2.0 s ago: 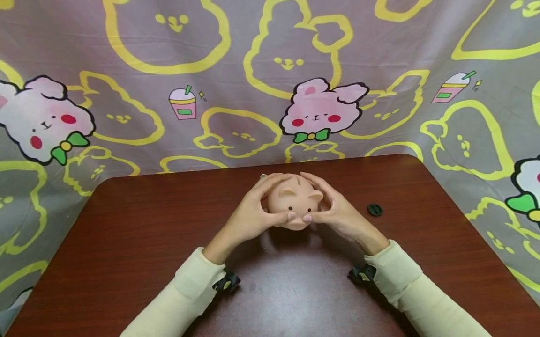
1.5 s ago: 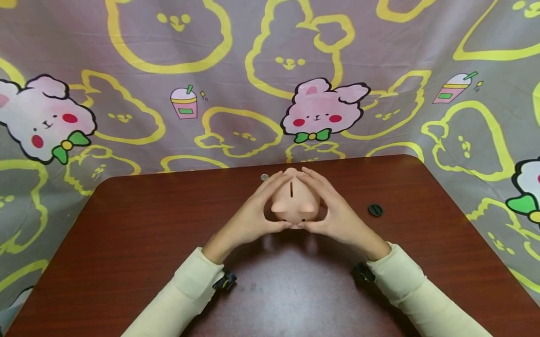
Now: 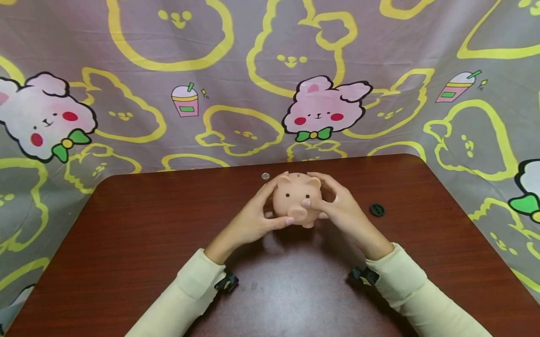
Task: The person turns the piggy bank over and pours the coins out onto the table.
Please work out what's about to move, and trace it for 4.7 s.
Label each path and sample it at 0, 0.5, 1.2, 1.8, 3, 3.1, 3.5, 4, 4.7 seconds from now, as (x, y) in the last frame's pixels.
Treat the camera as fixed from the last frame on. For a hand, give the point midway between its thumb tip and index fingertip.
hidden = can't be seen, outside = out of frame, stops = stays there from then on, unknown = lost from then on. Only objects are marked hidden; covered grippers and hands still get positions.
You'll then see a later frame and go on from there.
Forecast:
left hand: (292, 195) (289, 191) (288, 200) (287, 209) (283, 193) (284, 194) (286, 196) (286, 203) (285, 197)
right hand: (304, 187) (304, 188) (299, 201) (299, 208) (302, 190) (303, 190) (300, 195) (293, 211) (298, 200)

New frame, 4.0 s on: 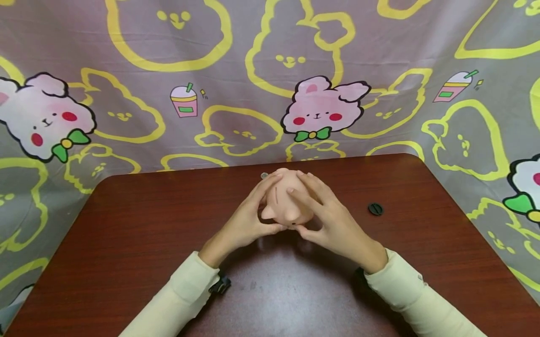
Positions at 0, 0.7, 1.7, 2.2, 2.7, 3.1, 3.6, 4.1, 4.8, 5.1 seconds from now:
left hand: (285, 202) (284, 197) (295, 196) (291, 190) (286, 197) (284, 200) (285, 190) (287, 188) (290, 200) (288, 203)
right hand: (292, 211) (296, 199) (304, 197) (305, 192) (296, 198) (290, 203) (301, 187) (301, 191) (299, 199) (299, 202)

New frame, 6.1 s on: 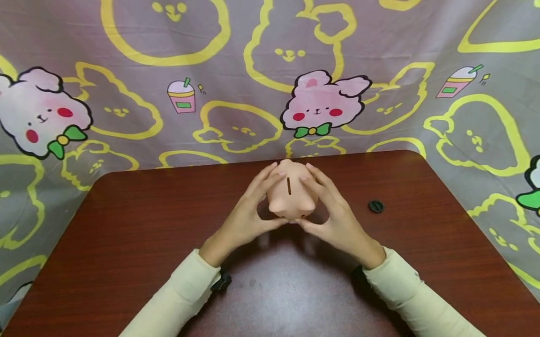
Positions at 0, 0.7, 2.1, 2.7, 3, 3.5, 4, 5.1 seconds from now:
left hand: (286, 200) (285, 187) (283, 193) (283, 194) (285, 193) (287, 188) (286, 188) (288, 199)
right hand: (300, 200) (304, 184) (295, 200) (293, 204) (296, 199) (308, 182) (308, 184) (299, 198)

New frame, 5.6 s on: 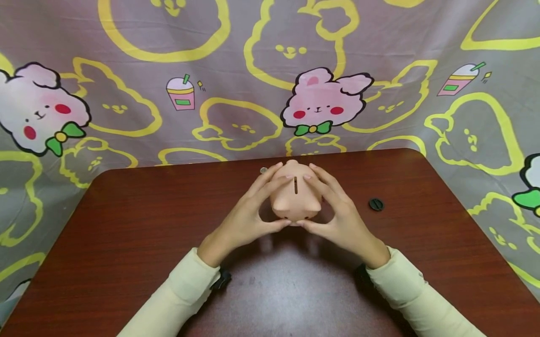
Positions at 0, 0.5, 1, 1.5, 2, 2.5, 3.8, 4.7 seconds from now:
left hand: (291, 202) (289, 190) (288, 190) (289, 191) (286, 197) (285, 189) (292, 186) (288, 188)
right hand: (300, 199) (308, 182) (307, 184) (302, 188) (292, 201) (304, 185) (308, 187) (298, 194)

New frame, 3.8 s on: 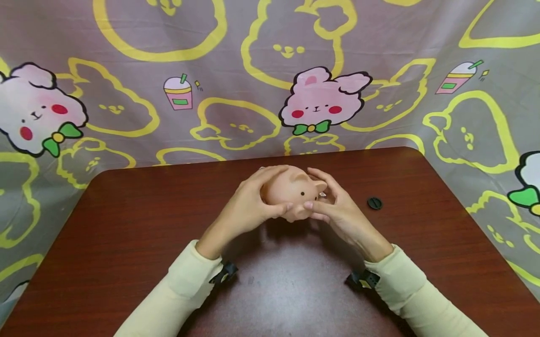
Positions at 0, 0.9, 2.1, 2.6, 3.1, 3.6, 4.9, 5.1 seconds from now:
right hand: (306, 186) (296, 194) (291, 208) (299, 193) (309, 183) (301, 191) (291, 206) (290, 206)

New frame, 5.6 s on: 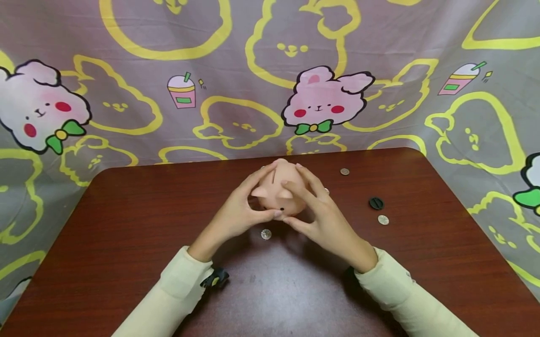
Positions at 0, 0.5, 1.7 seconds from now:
pink piggy bank: (281, 188) (259, 195) (219, 192)
left hand: (280, 188) (259, 191) (218, 187)
right hand: (284, 202) (266, 196) (225, 190)

